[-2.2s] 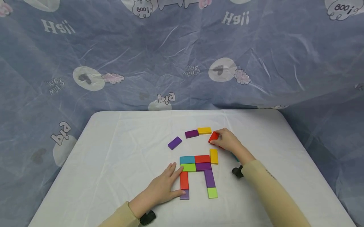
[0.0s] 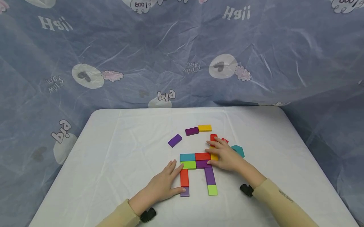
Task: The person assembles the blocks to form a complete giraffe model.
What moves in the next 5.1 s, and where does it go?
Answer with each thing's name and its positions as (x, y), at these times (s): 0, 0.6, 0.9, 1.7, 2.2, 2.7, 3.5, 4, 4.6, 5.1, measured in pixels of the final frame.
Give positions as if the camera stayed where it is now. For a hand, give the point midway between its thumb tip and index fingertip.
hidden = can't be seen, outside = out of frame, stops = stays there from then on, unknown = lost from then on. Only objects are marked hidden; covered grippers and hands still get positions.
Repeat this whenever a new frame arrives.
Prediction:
right hand: (210, 157) (211, 158) (213, 151) (217, 145) (217, 145) (215, 137) (209, 129) (211, 129) (215, 125) (215, 127)

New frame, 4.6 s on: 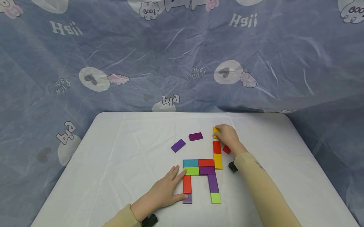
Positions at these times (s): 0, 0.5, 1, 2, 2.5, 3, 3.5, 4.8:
dark purple rectangular block: (196, 137) (196, 137) (196, 137) (196, 137) (196, 137) (194, 137) (208, 120) (221, 125)
right hand: (219, 131) (219, 132) (219, 133) (219, 133) (206, 132) (199, 137) (214, 121) (226, 127)

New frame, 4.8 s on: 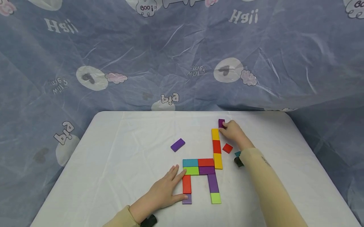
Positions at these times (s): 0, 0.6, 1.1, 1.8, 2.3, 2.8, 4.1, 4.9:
right hand: (226, 126) (219, 127) (218, 129) (218, 129) (218, 129) (218, 128) (219, 132) (232, 147)

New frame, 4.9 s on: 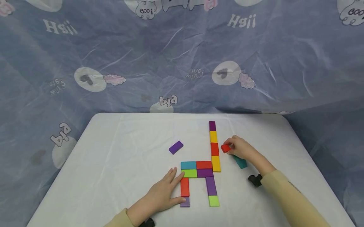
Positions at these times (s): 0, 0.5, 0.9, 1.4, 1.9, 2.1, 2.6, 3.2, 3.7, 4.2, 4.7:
small red square block: (226, 148) (226, 132) (226, 130) (221, 121) (215, 119) (214, 118) stops
teal triangular block: (241, 162) (241, 162) (241, 162) (241, 162) (241, 162) (241, 162) (241, 162) (241, 162) (241, 162) (240, 162) (237, 154)
right hand: (230, 149) (231, 133) (228, 135) (222, 127) (217, 125) (216, 125) (216, 125) (215, 125) (219, 126) (239, 152) (243, 155)

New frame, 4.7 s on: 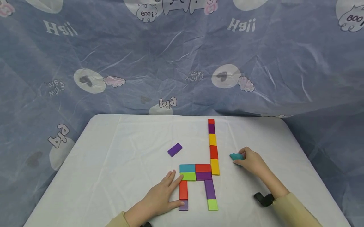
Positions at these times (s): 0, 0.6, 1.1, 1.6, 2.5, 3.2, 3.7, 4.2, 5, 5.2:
teal triangular block: (237, 157) (230, 147) (230, 144) (227, 134) (224, 129) (223, 125) (221, 123) stops
right hand: (242, 158) (233, 142) (236, 142) (235, 134) (226, 132) (223, 129) (223, 127) (222, 126) (219, 124) (214, 125)

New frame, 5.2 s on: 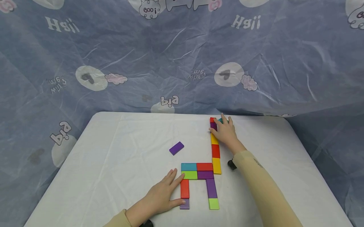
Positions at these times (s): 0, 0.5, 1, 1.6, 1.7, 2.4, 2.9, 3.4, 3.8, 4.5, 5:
right hand: (216, 124) (213, 126) (212, 126) (215, 159) (216, 165) (213, 179) (215, 182) (214, 182) unknown

